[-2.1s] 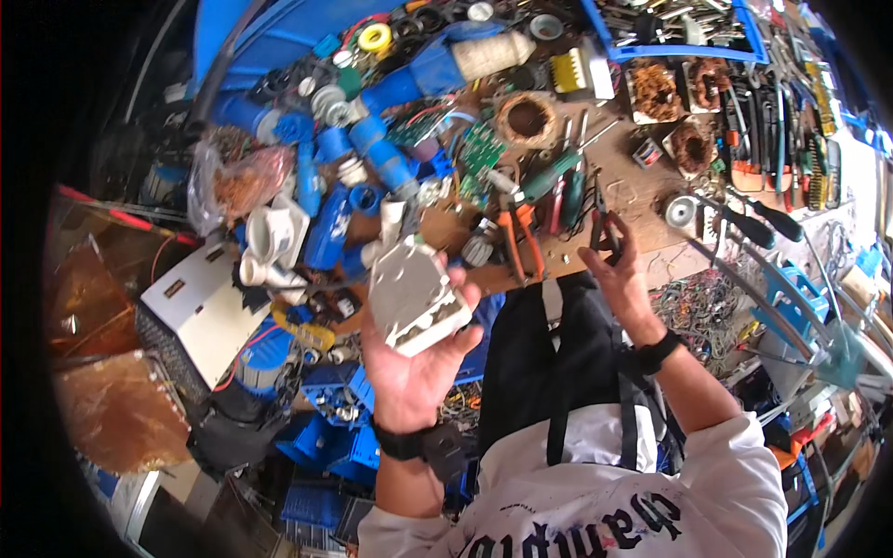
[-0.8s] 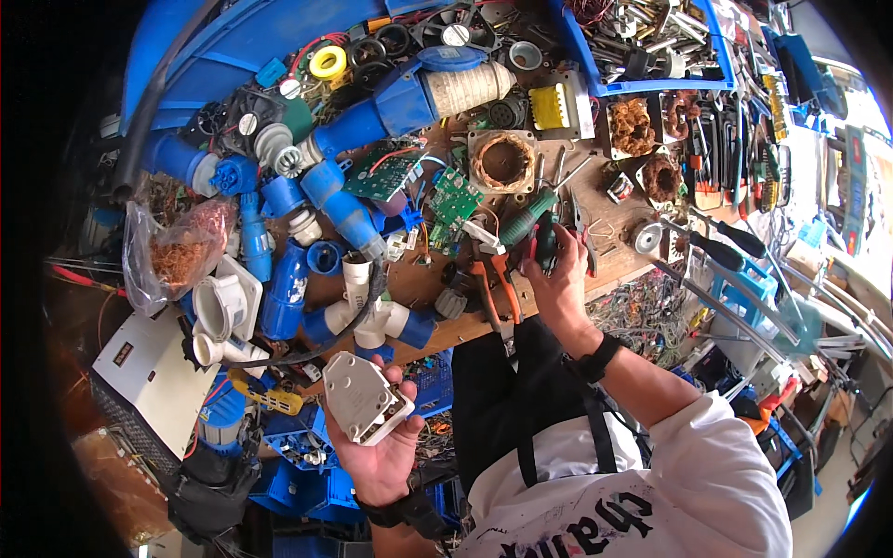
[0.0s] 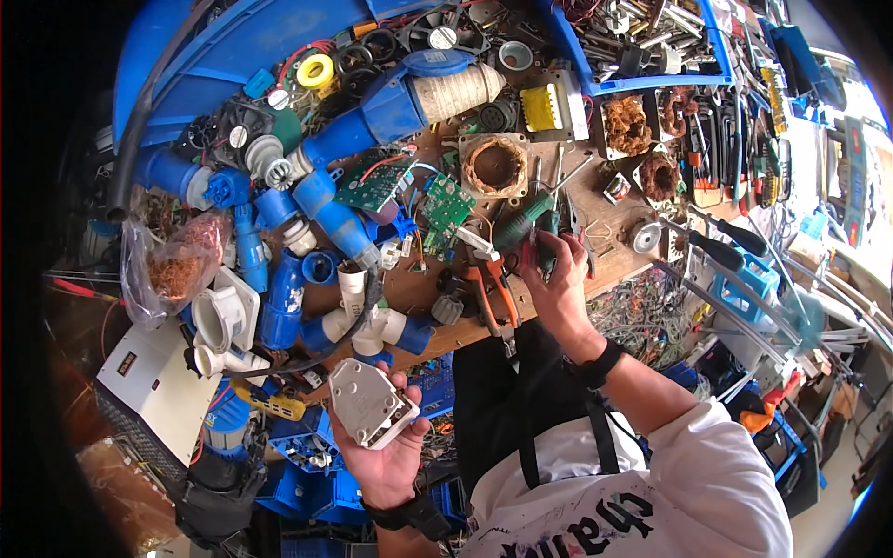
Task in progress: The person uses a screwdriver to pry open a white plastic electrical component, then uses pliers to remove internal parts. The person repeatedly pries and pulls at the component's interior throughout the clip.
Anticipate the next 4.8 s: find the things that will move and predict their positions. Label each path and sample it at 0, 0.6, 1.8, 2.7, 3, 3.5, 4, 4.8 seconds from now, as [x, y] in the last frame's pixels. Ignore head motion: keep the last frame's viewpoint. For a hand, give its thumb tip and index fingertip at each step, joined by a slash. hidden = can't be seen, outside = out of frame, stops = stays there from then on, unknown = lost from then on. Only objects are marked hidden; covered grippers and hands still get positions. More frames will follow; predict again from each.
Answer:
right hand: [528, 270]/[548, 231] [537, 250]/[559, 214] unknown

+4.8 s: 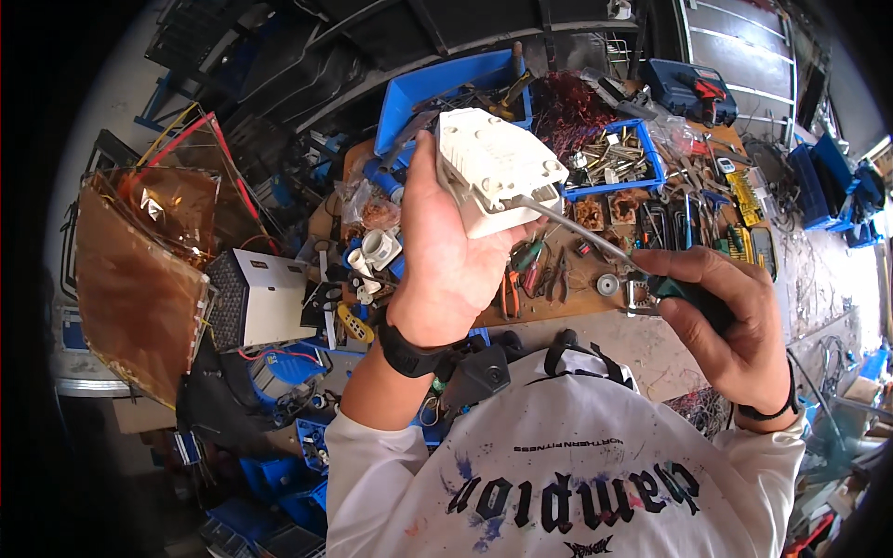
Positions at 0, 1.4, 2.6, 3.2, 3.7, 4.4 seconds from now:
white plastic electrical plug housing: [497, 167] [471, 187] [485, 196] [499, 206] [499, 207] [485, 207]
green-handled flathead screwdriver: [652, 280] [644, 275] [669, 327] [648, 307] [655, 298] [652, 297]
left hand: [422, 137]/[492, 124] [398, 150]/[465, 126] [388, 159]/[466, 132] [402, 165]/[491, 139] [410, 166]/[496, 148] [403, 172]/[477, 149]
right hand: [669, 309]/[649, 265] [671, 297]/[636, 264] [700, 392]/[667, 330] [706, 375]/[643, 303] [695, 343]/[659, 303] [692, 330]/[644, 299]

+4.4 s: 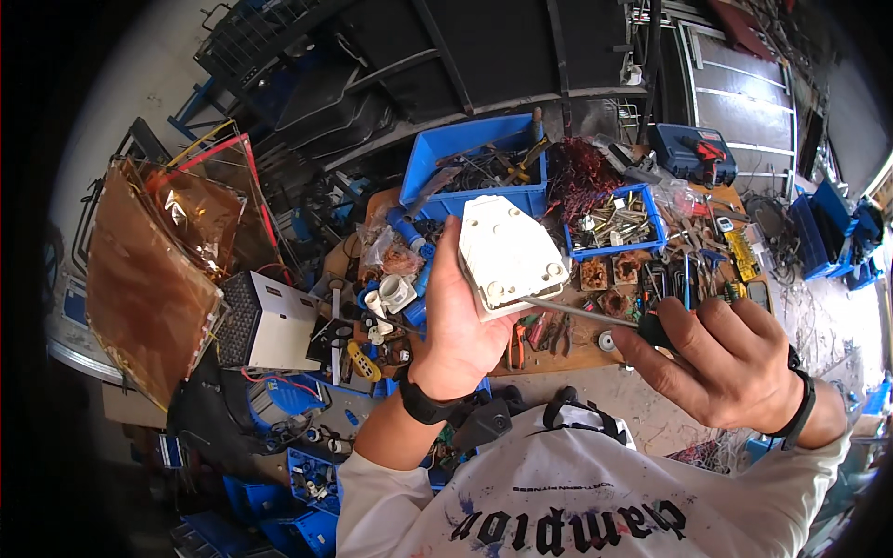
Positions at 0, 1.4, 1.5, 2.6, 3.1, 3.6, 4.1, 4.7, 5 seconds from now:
white plastic electrical plug housing: [511, 257] [511, 259] [508, 261] [497, 255] [503, 253] [517, 266] [481, 260] [481, 259] [491, 262]
green-handled flathead screwdriver: [639, 328] [649, 313] [644, 313] [608, 313] [608, 319] [605, 323] [616, 326] [615, 332] [601, 327]
left hand: [448, 221]/[508, 210] [450, 224]/[520, 216] [447, 225]/[525, 216] [430, 228]/[516, 218] [439, 221]/[508, 210] [458, 232]/[522, 221] [421, 231]/[482, 218] [409, 231]/[472, 211] [421, 233]/[489, 220]
right hand: [673, 356]/[631, 327] [676, 335]/[643, 323] [674, 334]/[641, 320] [629, 335]/[607, 315] [626, 337]/[602, 318] [617, 342]/[596, 321] [632, 347]/[612, 321] [639, 358]/[609, 327] [619, 353]/[590, 322]

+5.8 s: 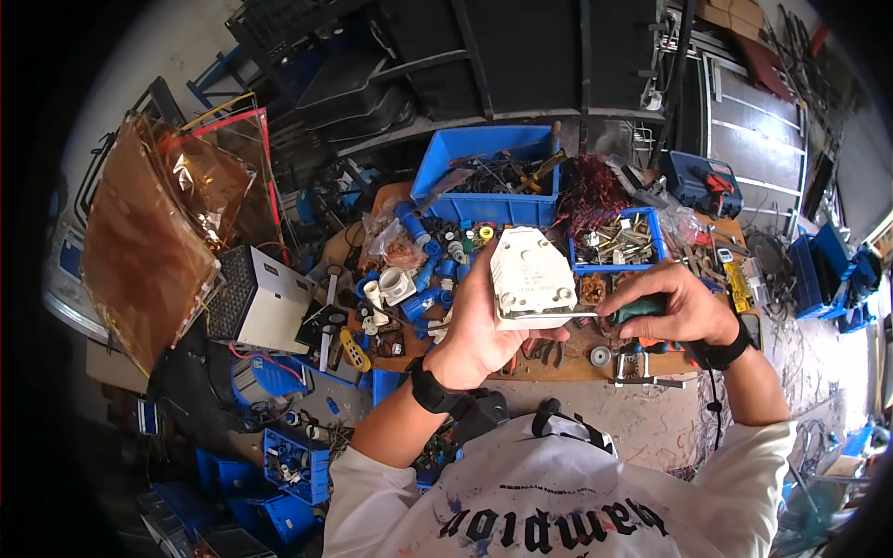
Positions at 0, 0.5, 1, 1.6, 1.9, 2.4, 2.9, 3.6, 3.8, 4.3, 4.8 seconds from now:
white plastic electrical plug housing: [533, 278] [516, 267] [484, 279] [410, 270] [378, 263] [367, 261] [379, 259] [377, 252] [381, 255] [378, 265] [372, 270]
green-handled flathead screwdriver: [611, 314] [592, 301] [563, 288] [505, 295] [462, 279] [424, 295] [431, 302] [444, 295] [439, 297] [437, 320] [431, 327]
left hand: [487, 240]/[540, 234] [476, 231]/[528, 231] [451, 252]/[497, 254] [367, 248]/[406, 235] [340, 241]/[378, 229] [339, 239]/[375, 230] [352, 235]/[388, 226] [346, 227]/[386, 219] [348, 229]/[391, 222] [344, 240]/[387, 230] [339, 243]/[380, 236]
right hand: [623, 337]/[605, 313] [588, 322]/[594, 289] [551, 313]/[564, 287] [494, 310]/[513, 282] [449, 299]/[473, 270] [425, 314]/[420, 278] [435, 321]/[429, 287] [450, 317]/[443, 277] [444, 319]/[436, 279] [441, 340]/[436, 309] [438, 350]/[430, 315]

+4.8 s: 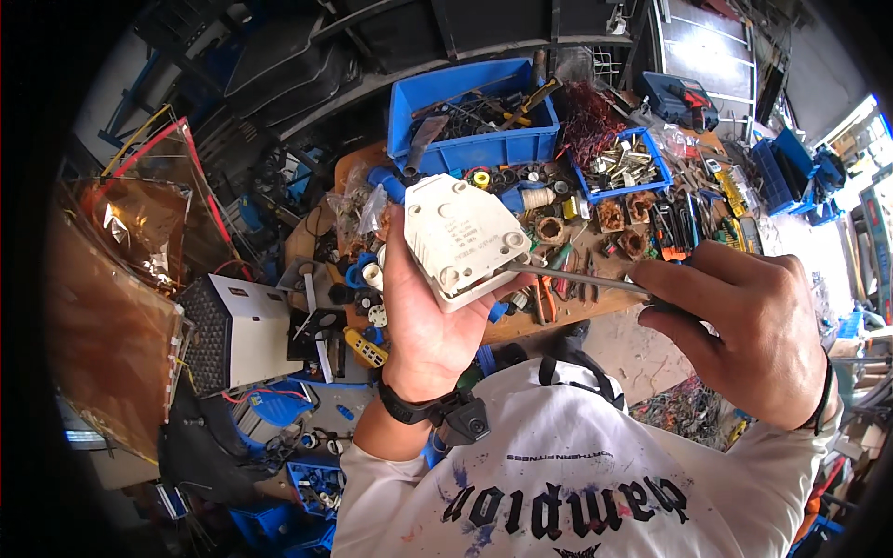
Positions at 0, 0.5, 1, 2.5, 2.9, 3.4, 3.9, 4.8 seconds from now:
white plastic electrical plug housing: [465, 240] [461, 252] [463, 250] [456, 258] [441, 266] [453, 291] [457, 319] [465, 311]
green-handled flathead screwdriver: [649, 294] [630, 320] [605, 332] [663, 302] [648, 324] [604, 319] [574, 339] [564, 346]
left hand: [393, 213]/[466, 187] [390, 226]/[460, 199] [412, 238]/[484, 209] [377, 248]/[473, 195] [357, 244]/[461, 196] [355, 262]/[468, 218] [353, 284]/[485, 271] [388, 254]/[503, 261]
right hand: [663, 322]/[656, 279] [642, 346]/[634, 297] [602, 354]/[604, 307] [671, 325]/[662, 278] [668, 348]/[649, 301] [567, 350]/[571, 320] [538, 356]/[543, 335] [538, 366]/[531, 341]

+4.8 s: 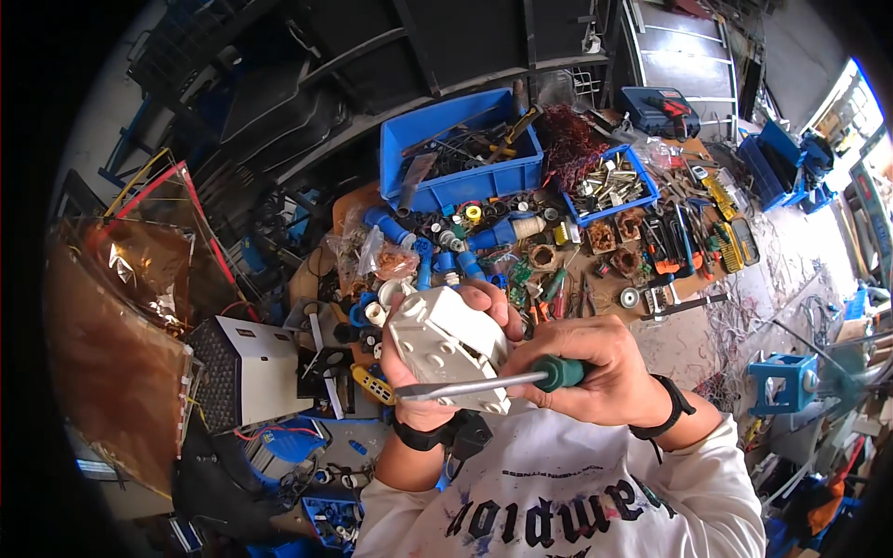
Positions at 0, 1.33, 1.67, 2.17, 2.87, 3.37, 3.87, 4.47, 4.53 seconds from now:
white plastic electrical plug housing: [449, 349] [448, 305] [452, 306] [444, 312] [433, 303] [473, 330] [471, 284] [465, 287] [463, 289]
green-handled flathead screwdriver: [541, 374] [620, 312] [624, 299] [617, 310] [601, 321] [521, 250] [551, 211] [548, 234] [545, 236]
left hand: [380, 302]/[478, 303] [397, 280]/[465, 258] [397, 272]/[479, 257] [381, 277]/[471, 249] [391, 265]/[467, 250] [430, 257]/[530, 262] [373, 325]/[459, 237] [505, 332]/[435, 238] [504, 330]/[435, 242]
right hand: [519, 393]/[510, 372] [624, 342]/[616, 301] [636, 330]/[627, 283] [617, 342]/[617, 293] [607, 349]/[606, 299] [525, 318]/[511, 261] [518, 267]/[529, 230] [518, 283]/[531, 246] [517, 285]/[529, 249]

